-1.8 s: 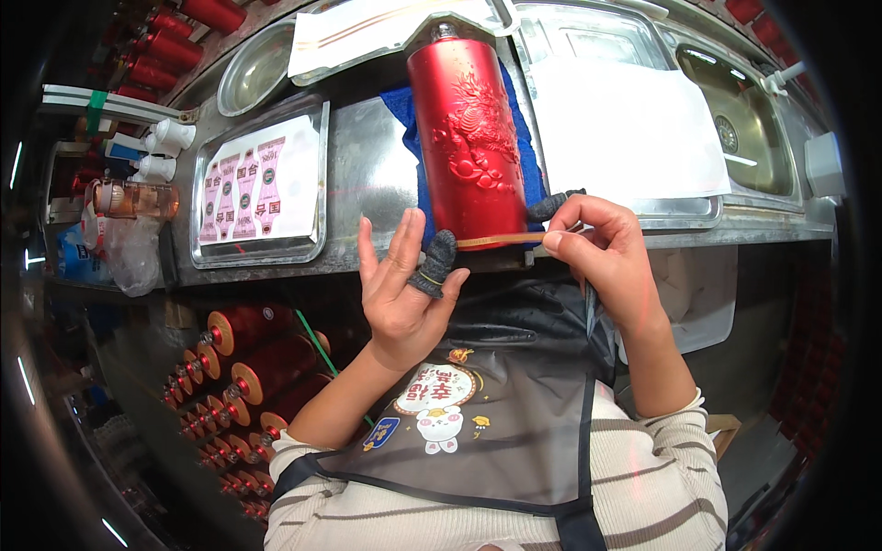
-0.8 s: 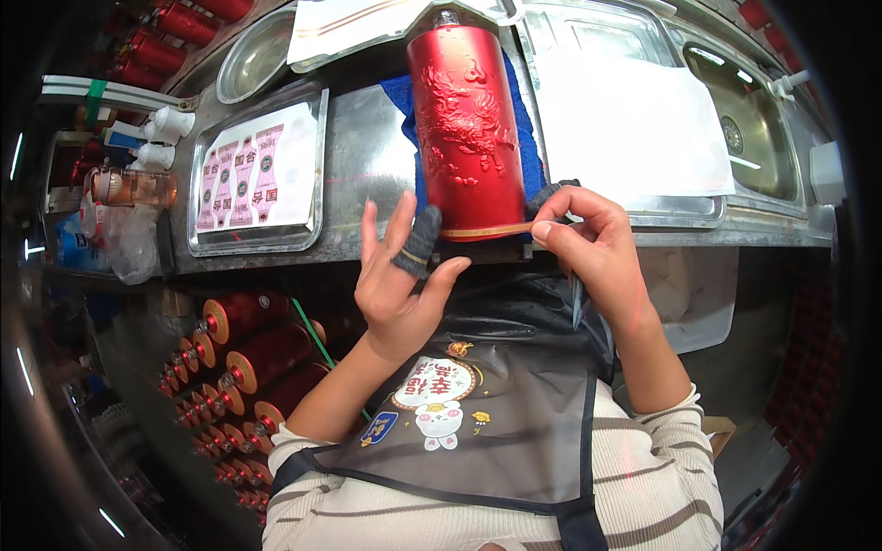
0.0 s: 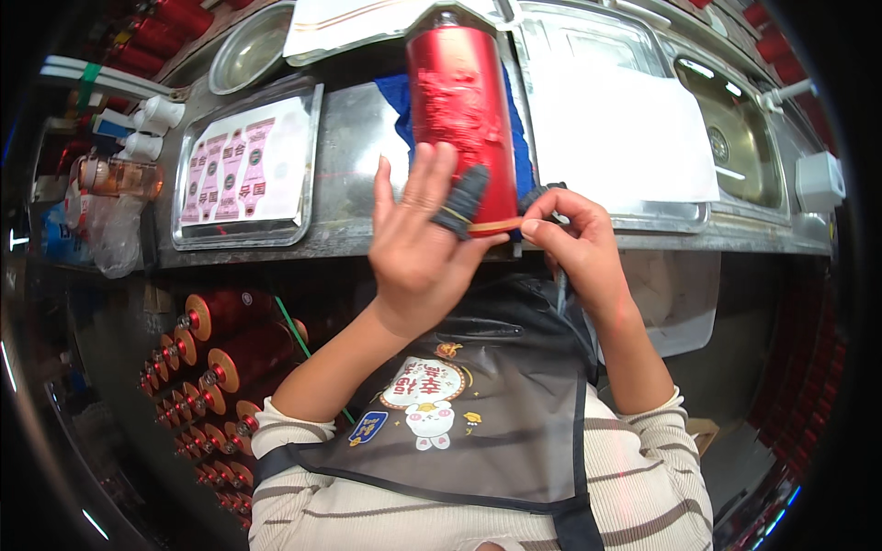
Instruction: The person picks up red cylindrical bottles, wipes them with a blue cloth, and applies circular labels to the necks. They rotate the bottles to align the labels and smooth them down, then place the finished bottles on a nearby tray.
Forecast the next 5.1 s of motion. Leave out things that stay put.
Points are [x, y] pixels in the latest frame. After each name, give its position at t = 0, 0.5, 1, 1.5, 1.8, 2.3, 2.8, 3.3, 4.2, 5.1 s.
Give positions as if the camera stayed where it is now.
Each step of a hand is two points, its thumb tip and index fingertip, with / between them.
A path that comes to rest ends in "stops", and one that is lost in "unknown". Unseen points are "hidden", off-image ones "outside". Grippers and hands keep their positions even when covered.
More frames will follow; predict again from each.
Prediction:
red bottle with dragon relief and gold labels: [462, 127] [464, 130] [458, 128] [451, 131] [453, 130] [453, 110] [458, 129] [471, 127] [473, 110] [301, 528]
thin gold strip label: [493, 226] [488, 230] [494, 232] [473, 233] [440, 233] [452, 231] [464, 230] [479, 224] [485, 201] hidden
dark blue scraper card: [561, 289] [492, 308] [498, 314] [507, 312] [509, 308] [534, 311] [520, 340] hidden hidden hidden
left hand: [489, 232]/[472, 183] [443, 262]/[433, 230] [439, 264]/[437, 228] [432, 261]/[448, 227] [451, 257]/[463, 230] [491, 215]/[497, 180] [473, 238]/[408, 157] [475, 220]/[449, 177] [435, 9]/[422, 34] [267, 539]/[257, 536]
right hand: [526, 225]/[529, 228] [466, 221]/[520, 197] [476, 225]/[513, 201] [495, 222]/[507, 202] [502, 222]/[506, 200] [532, 245]/[531, 219] [518, 272]/[517, 249] [518, 278]/[519, 255] [519, 220]/[552, 131] [375, 360]/[273, 365]

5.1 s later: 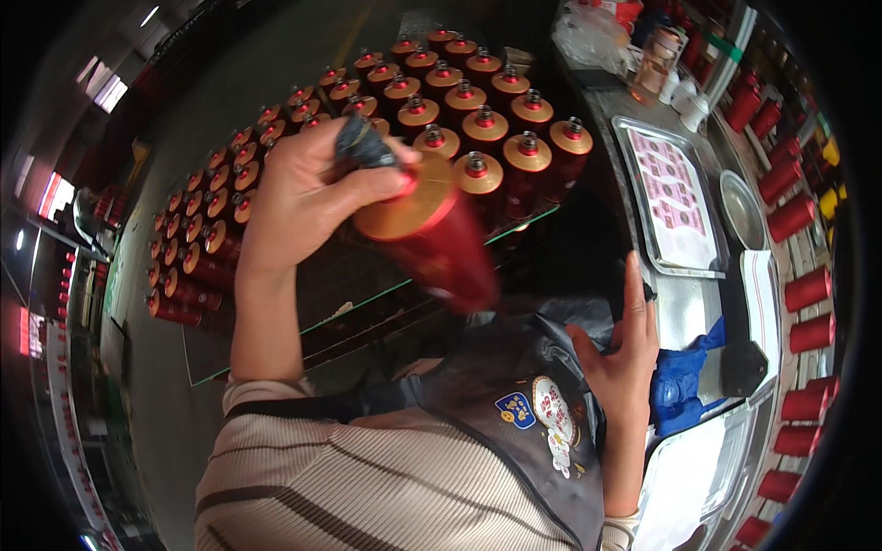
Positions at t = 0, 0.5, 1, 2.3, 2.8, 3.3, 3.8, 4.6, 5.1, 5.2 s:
red bottle with dragon relief and gold labels: [430, 234] [351, 209] [350, 198] hidden hidden hidden hidden hidden hidden hidden
dark blue scraper card: hidden hidden hidden hidden hidden hidden hidden [653, 519] [634, 521] [633, 510]
white translucent cover sheet: [682, 482] [682, 482] [682, 482] [682, 482] [682, 482] [682, 482] [683, 490] [681, 495] [674, 498] [674, 494]
left hand: [406, 174]/[404, 158] [337, 185]/[323, 188] [330, 163]/[319, 161] [693, 403]/[702, 398] [691, 402]/[696, 399] [688, 404]/[695, 402] [687, 408]/[693, 404] [687, 405]/[692, 401] [693, 422]/[703, 416] [689, 426]/[700, 418]
right hand: [587, 333]/[634, 259] [618, 351]/[660, 299] [630, 383]/[671, 342] [644, 452]/[657, 452] [644, 452]/[665, 448] [645, 456]/[667, 451] [651, 451]/[656, 456] [685, 499]/[683, 501] [667, 496]/[665, 496] [664, 487]/[662, 489]

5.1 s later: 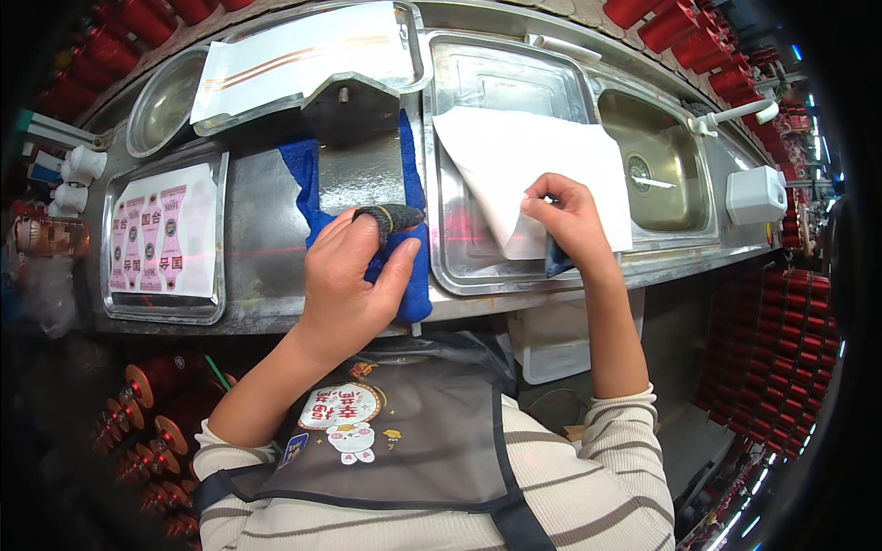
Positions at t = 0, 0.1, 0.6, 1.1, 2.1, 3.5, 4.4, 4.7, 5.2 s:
dark blue scraper card: [557, 256] [540, 255] [615, 263] [670, 306] [565, 242] hidden [621, 205] [618, 199] [583, 116]
white translucent cover sheet: [537, 172] [532, 171] [587, 171] [684, 223] hidden hidden hidden hidden hidden
plain red cylindrical bottle: hidden hidden hidden hidden outside [230, 211] [243, 241] [237, 241] [234, 236]
gold ring-shaped label: hidden hidden hidden [597, 159] [597, 159] [597, 159] [594, 157] [606, 152] [548, 66]
left hand: [408, 246]/[400, 229] [414, 253]/[403, 236] [401, 257]/[396, 237] [374, 251]/[374, 227] [170, 13]/[159, 18] [271, 214]/[203, 183] [256, 285]/[187, 219] [251, 285]/[184, 220] [234, 265]/[173, 217]
right hand: [530, 203]/[530, 203] [516, 205]/[518, 206] [611, 198]/[647, 186] [705, 257]/[709, 253] [586, 172]/[594, 140] [285, 289]/[279, 166] [611, 164]/[623, 159] [617, 155]/[624, 160] [565, 67]/[574, 71]

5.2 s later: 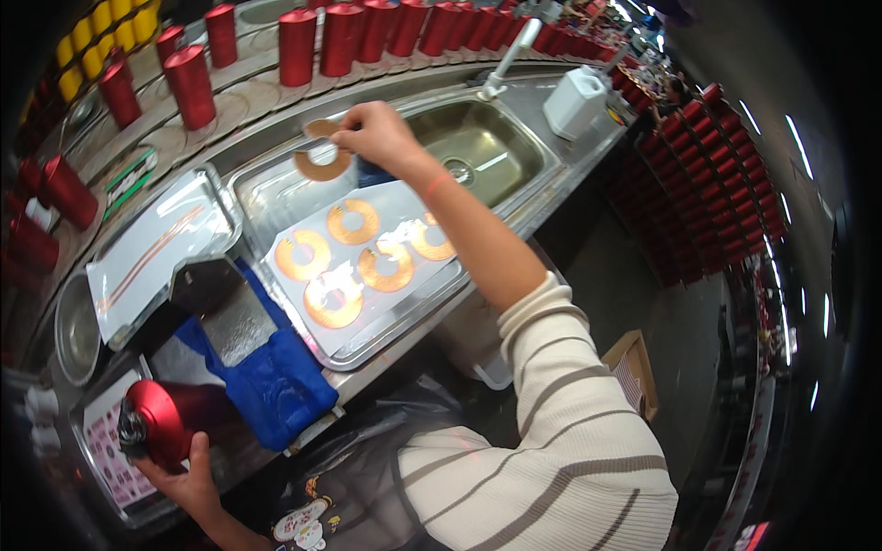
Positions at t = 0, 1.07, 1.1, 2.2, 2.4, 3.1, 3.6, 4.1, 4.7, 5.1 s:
dark blue scraper card: [372, 171] [361, 311] [364, 327] [244, 409] [242, 410] [234, 423] [238, 425] [237, 429] [235, 436] [237, 439]
plain red cylindrical bottle: [179, 416] [171, 432] [171, 432] [177, 413] [176, 412] [174, 418] stops
gold ring-shaped label: [322, 152] [254, 333] [250, 348] [140, 470] [140, 468] [139, 477] [141, 475] [134, 479] stops
left hand: [190, 437]/[131, 420] [268, 448]/[229, 432] [271, 418]/[257, 408] [168, 432]/[125, 399] [184, 430]/[135, 394] [167, 440]/[131, 384] [163, 435]/[133, 383] [167, 441]/[129, 387] stops
right hand: [336, 143]/[347, 138] [288, 267]/[283, 262] [287, 284]/[282, 276] [178, 378]/[149, 313] [177, 391]/[144, 314] [177, 405]/[143, 328] [176, 395]/[144, 329] [173, 399]/[142, 338] [174, 412]/[136, 342] [179, 414]/[138, 343]

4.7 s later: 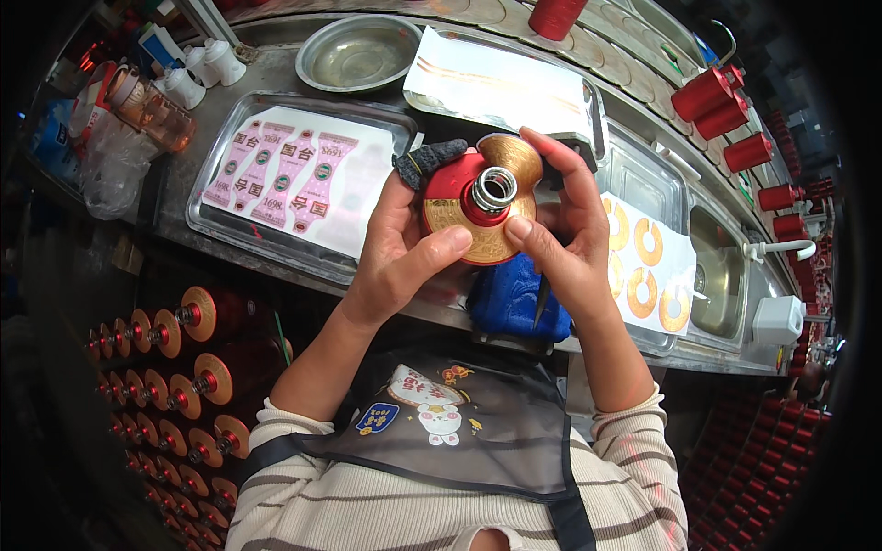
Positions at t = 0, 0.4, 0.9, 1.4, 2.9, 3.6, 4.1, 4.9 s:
dark blue scraper card: [542, 299] [542, 302] [540, 300] [534, 303] [542, 266] [539, 293] [545, 292] [540, 311]
gold ring-shaped label: [487, 231] [487, 232] [487, 233] [487, 230] [472, 208] [469, 234] stops
left hand: [462, 234]/[457, 147] [459, 231]/[454, 147] [465, 233]/[457, 149] [469, 254]/[437, 156] [506, 239]/[442, 158] [474, 274]/[451, 162] [467, 272]/[484, 149] [483, 245]/[478, 162]
right hand: [508, 221]/[526, 135] [510, 227]/[528, 138] [510, 223]/[528, 138] [498, 232]/[526, 139] [504, 180]/[503, 112] [507, 210]/[520, 132] [530, 213]/[538, 149] [498, 239]/[505, 181]

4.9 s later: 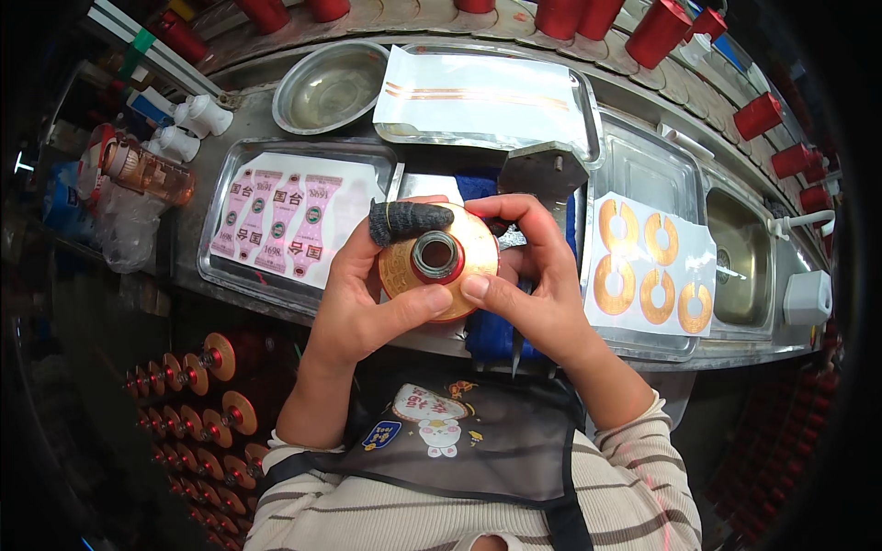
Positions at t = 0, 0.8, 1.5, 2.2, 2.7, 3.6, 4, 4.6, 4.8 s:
dark blue scraper card: [517, 350] [525, 344] [527, 332] [541, 293] [545, 242] [453, 346] [475, 297] [522, 266] [510, 270]
plain red cylindrical bottle: [438, 267] [440, 268] [438, 268] [436, 265] [442, 263] [459, 260] [464, 265] [476, 247] [482, 234]
gold ring-shaped label: [438, 280] [443, 287] [437, 286] [438, 282] [445, 278] [466, 267] [466, 261] [478, 234] [485, 223]
left hand: [444, 294]/[436, 203] [425, 288]/[428, 204] [448, 309]/[430, 207] [450, 297]/[431, 203] [456, 288]/[435, 202] [491, 300]/[440, 217] [505, 297]/[441, 223] [506, 298]/[435, 196] [500, 281]/[447, 196]
right hand: [464, 282]/[474, 214] [469, 284]/[474, 211] [471, 268]/[470, 216] [519, 302]/[544, 228] [529, 224]/[544, 190] [483, 356]/[445, 355] [495, 315]/[481, 319] [521, 276]/[533, 266] [510, 279]/[515, 275]

